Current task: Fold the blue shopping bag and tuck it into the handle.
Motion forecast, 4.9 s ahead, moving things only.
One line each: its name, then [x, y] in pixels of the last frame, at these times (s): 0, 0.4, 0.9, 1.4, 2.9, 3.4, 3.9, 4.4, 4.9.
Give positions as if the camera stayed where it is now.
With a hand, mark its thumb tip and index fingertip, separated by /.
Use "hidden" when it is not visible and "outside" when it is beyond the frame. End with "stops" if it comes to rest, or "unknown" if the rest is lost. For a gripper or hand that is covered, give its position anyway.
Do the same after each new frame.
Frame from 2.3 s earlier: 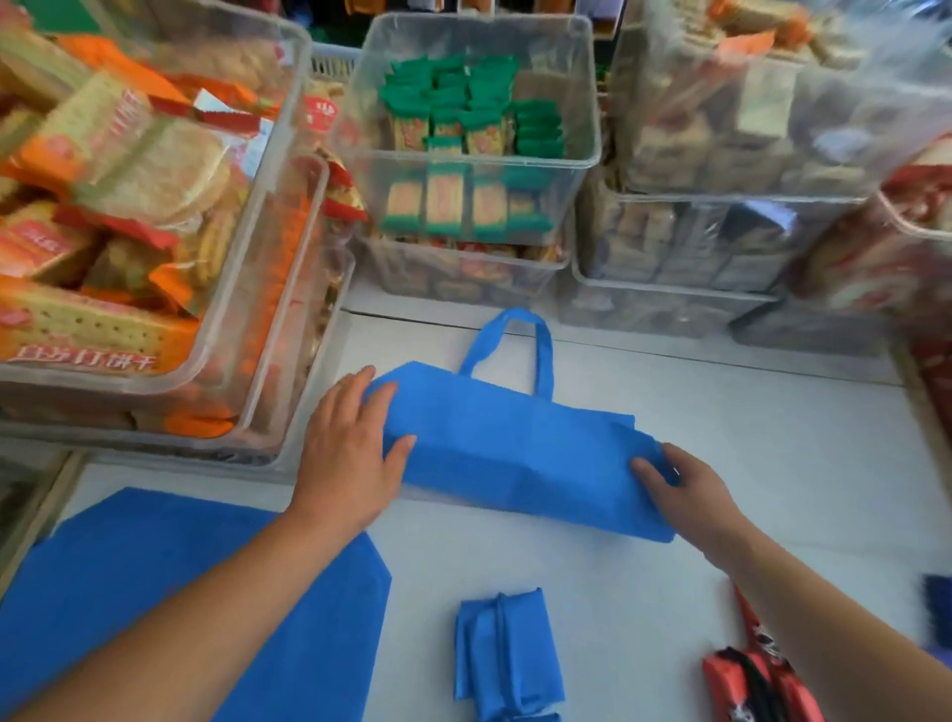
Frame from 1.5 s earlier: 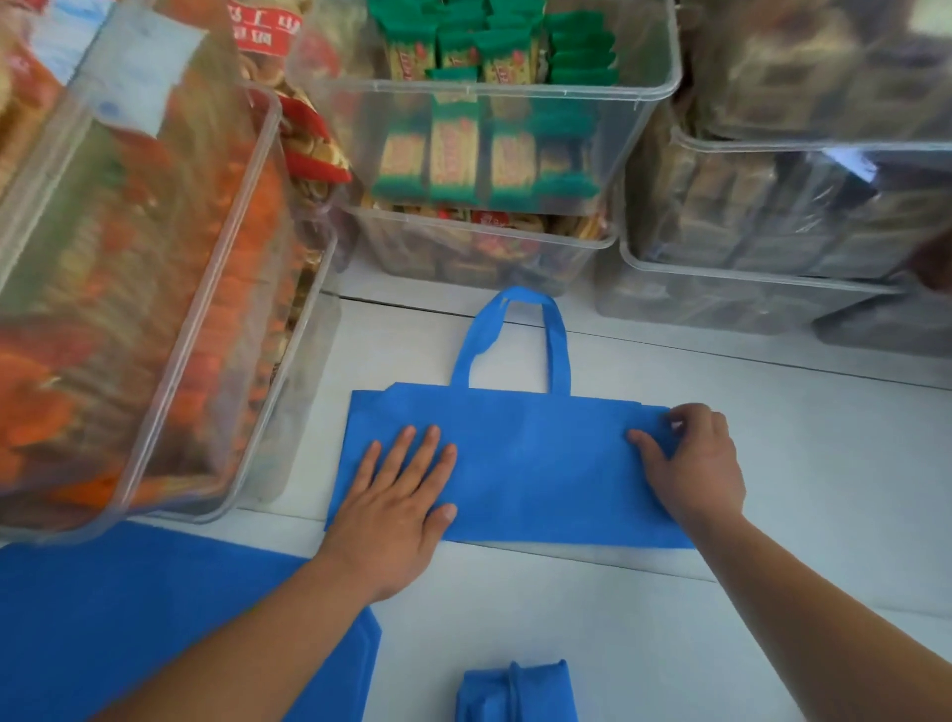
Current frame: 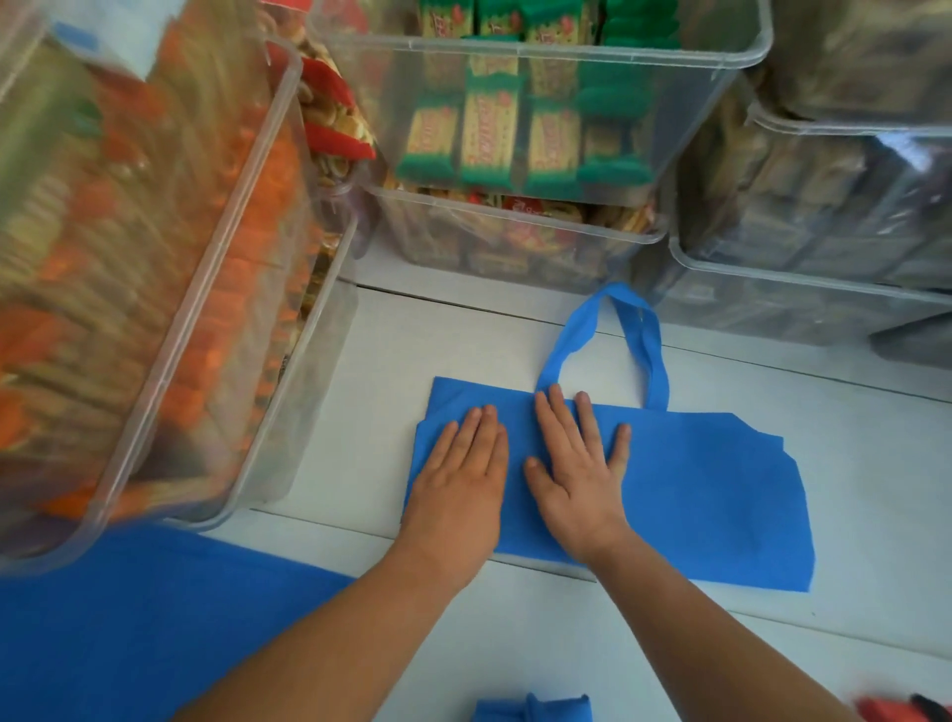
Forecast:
blue shopping bag: [610, 485] [597, 482] [608, 470] [605, 478] [619, 469] [620, 477] [617, 480] [606, 471] [604, 478]
left hand: [480, 480]/[486, 436] [538, 488]/[515, 427] [548, 476]/[537, 410] [555, 495]/[557, 429] [483, 510]/[478, 513] [487, 532]/[486, 504] [465, 425]/[454, 441] [466, 414]/[459, 400] [479, 430]/[458, 412]
right hand: [533, 457]/[535, 397] [679, 485]/[703, 445] [682, 463]/[715, 426] [699, 480]/[727, 447] [594, 552]/[588, 514] [648, 532]/[641, 531] [767, 513]/[789, 537] [755, 474]/[774, 475] [755, 474]/[798, 493]

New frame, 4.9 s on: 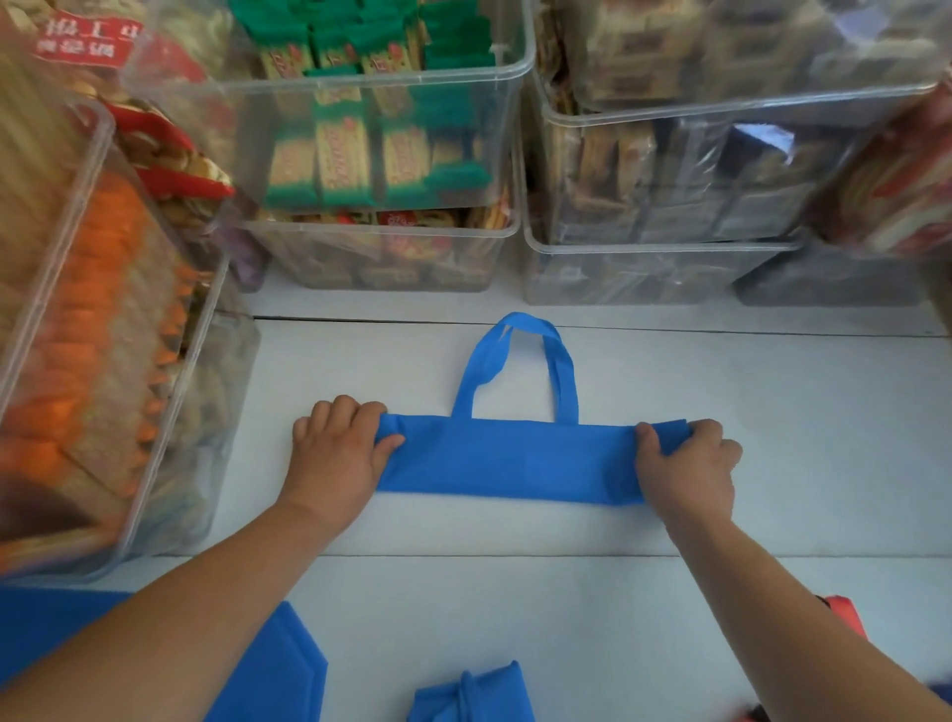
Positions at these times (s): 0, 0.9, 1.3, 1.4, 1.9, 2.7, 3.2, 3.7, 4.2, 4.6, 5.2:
blue shopping bag: [515, 459] [346, 656] [349, 651] [352, 649] [310, 684] [365, 600] [400, 536] [419, 511] [425, 518] [430, 505] [442, 504]
left hand: [390, 436]/[371, 423] outside outside outside outside [325, 572]/[292, 606] [380, 489]/[360, 521] [387, 556]/[383, 504] [394, 625]/[407, 573] [405, 575]/[412, 556] [449, 467]/[433, 451]
right hand: [646, 428]/[687, 438] [468, 475]/[458, 441] [367, 547]/[412, 500] [336, 618]/[388, 515] [299, 672]/[364, 526] [408, 497]/[405, 480] [421, 476]/[422, 478] [441, 464]/[464, 441] [450, 459]/[459, 428] [451, 458]/[458, 434] [458, 448]/[446, 448]

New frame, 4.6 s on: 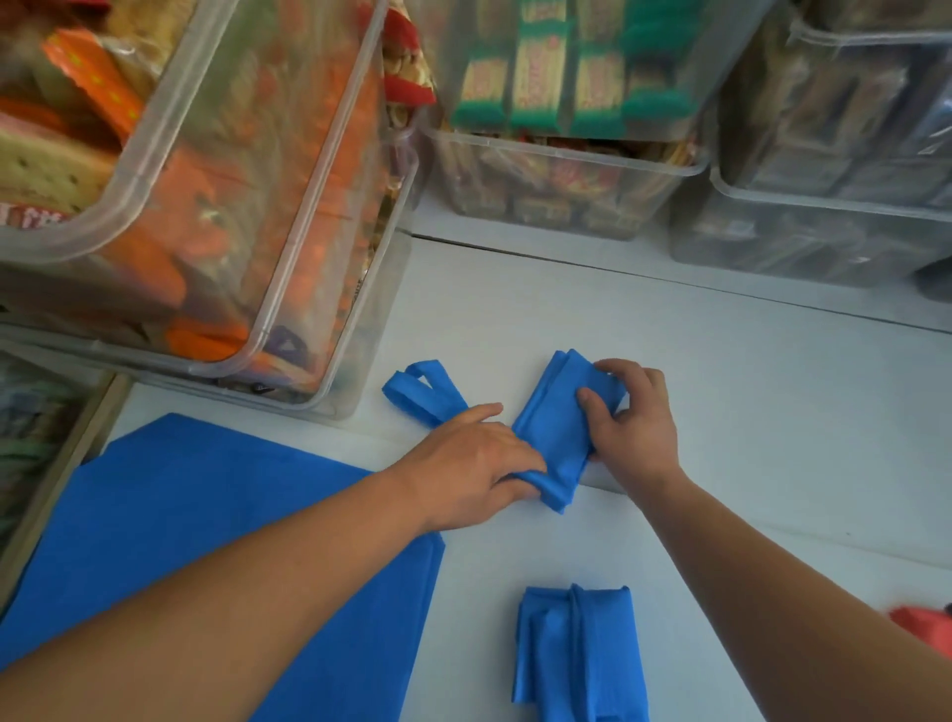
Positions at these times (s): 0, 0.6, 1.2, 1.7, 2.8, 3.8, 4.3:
blue shopping bag: [559, 427] [571, 428] [565, 413] [691, 503] [721, 533] [708, 509] [707, 507]
left hand: [534, 480]/[537, 468] [584, 396]/[567, 380] [549, 419]/[554, 389] [633, 471]/[621, 398] [593, 528]/[586, 521] [636, 451]/[610, 470] [618, 458]/[616, 434]
right hand: [583, 390]/[593, 368] [598, 378]/[583, 378] [579, 378]/[600, 385] [698, 450]/[708, 443] [735, 496]/[729, 472] [677, 499]/[708, 488] [678, 498]/[706, 485]

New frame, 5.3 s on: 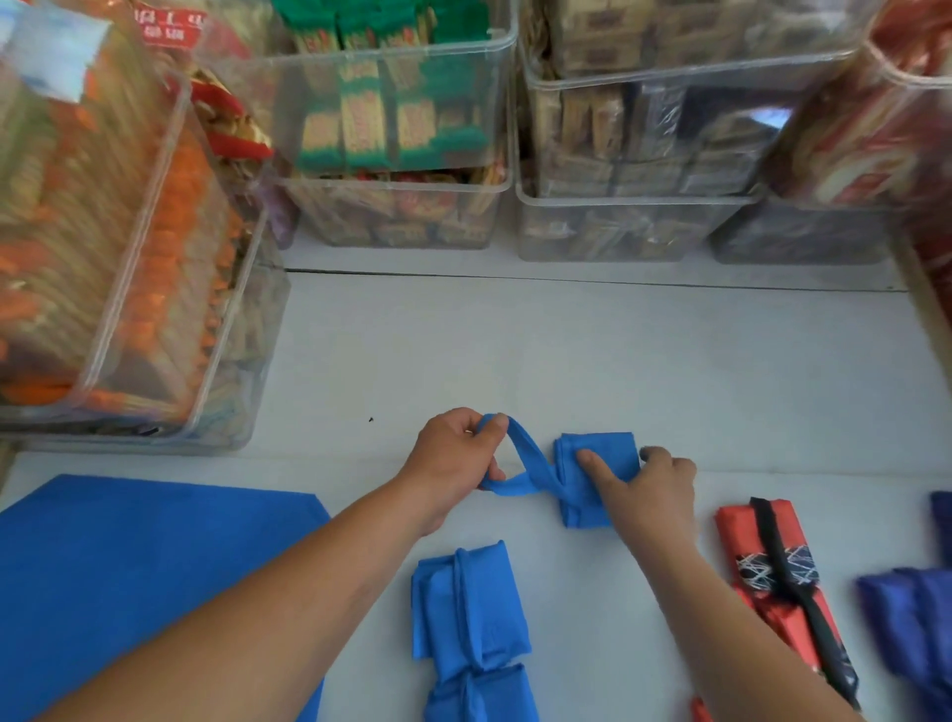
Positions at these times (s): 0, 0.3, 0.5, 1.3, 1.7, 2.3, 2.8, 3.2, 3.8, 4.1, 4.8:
blue shopping bag: [592, 479] [592, 487] [625, 511] outside outside outside outside outside outside outside outside
left hand: [501, 415]/[495, 440] [499, 412]/[495, 446] [495, 438]/[489, 477] outside outside outside outside outside outside outside outside
right hand: [584, 454]/[636, 457] [575, 454]/[601, 463] [601, 492]/[628, 468] outside outside outside outside outside outside outside outside

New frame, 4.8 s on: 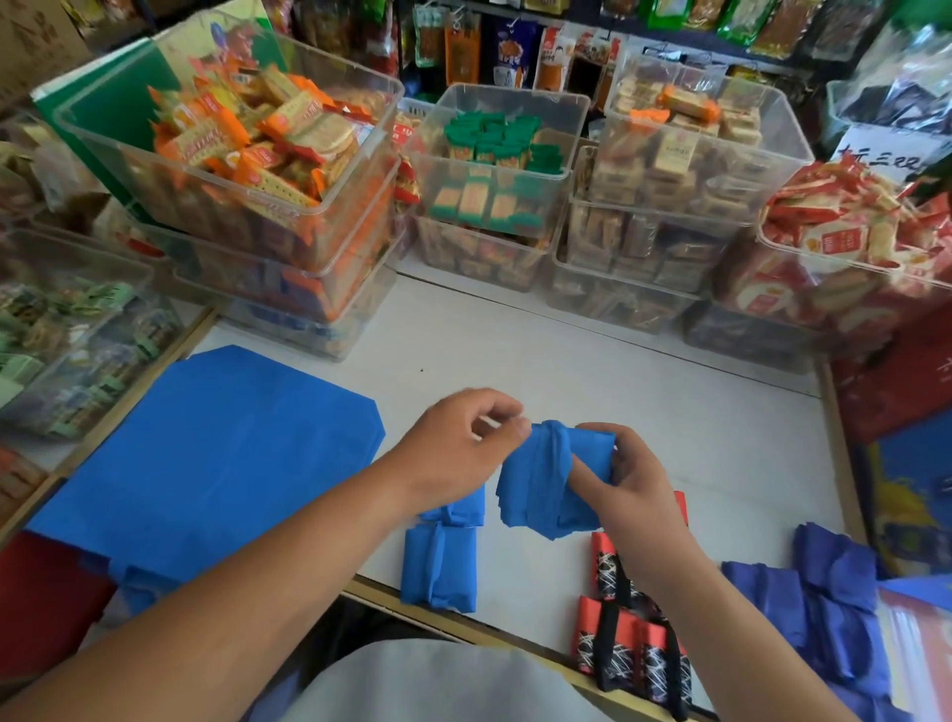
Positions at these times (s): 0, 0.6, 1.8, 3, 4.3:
blue shopping bag: [553, 478] [523, 544] [515, 591] stops
blue shopping bag: [216, 462] [216, 462] [216, 462] [208, 450] [243, 424]
folded blue bag bundle: [458, 509] [450, 475] [484, 483] [512, 493] [512, 503]
left hand: [525, 416]/[527, 409] [464, 502]/[448, 469] [440, 571]/[421, 529] [330, 552]/[306, 534] [390, 429]/[394, 442]
right hand: [559, 455]/[572, 434] [522, 512]/[542, 502] [477, 521]/[479, 487] [462, 528]/[502, 498] [379, 480]/[386, 443]

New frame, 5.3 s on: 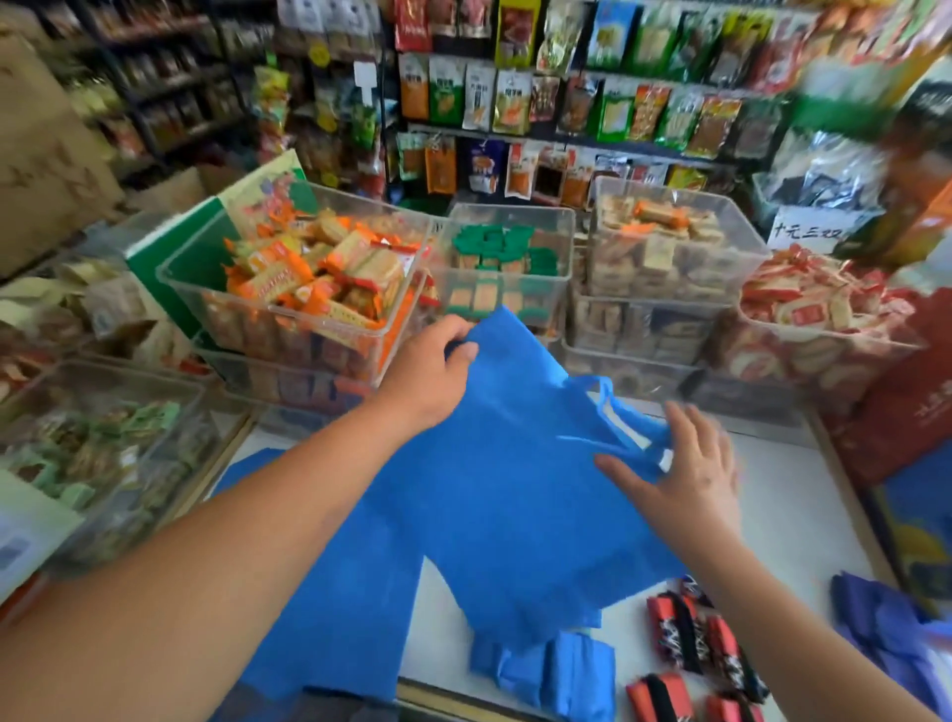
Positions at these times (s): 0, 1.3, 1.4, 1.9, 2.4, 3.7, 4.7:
blue shopping bag: [521, 484] [515, 493] [523, 483] [517, 470] [514, 478] [521, 456] [463, 504]
left hand: [472, 342]/[473, 354] [450, 601]/[443, 596] [450, 564]/[443, 575] [431, 459]/[425, 462] [457, 519]/[460, 486] [455, 453]/[450, 447] [404, 555]/[400, 559]
right hand: [601, 456]/[667, 406] [623, 532]/[624, 516] [632, 527]/[634, 518] [625, 506]/[630, 511] [595, 472]/[607, 478] [595, 455]/[618, 466] [514, 453]/[543, 425]

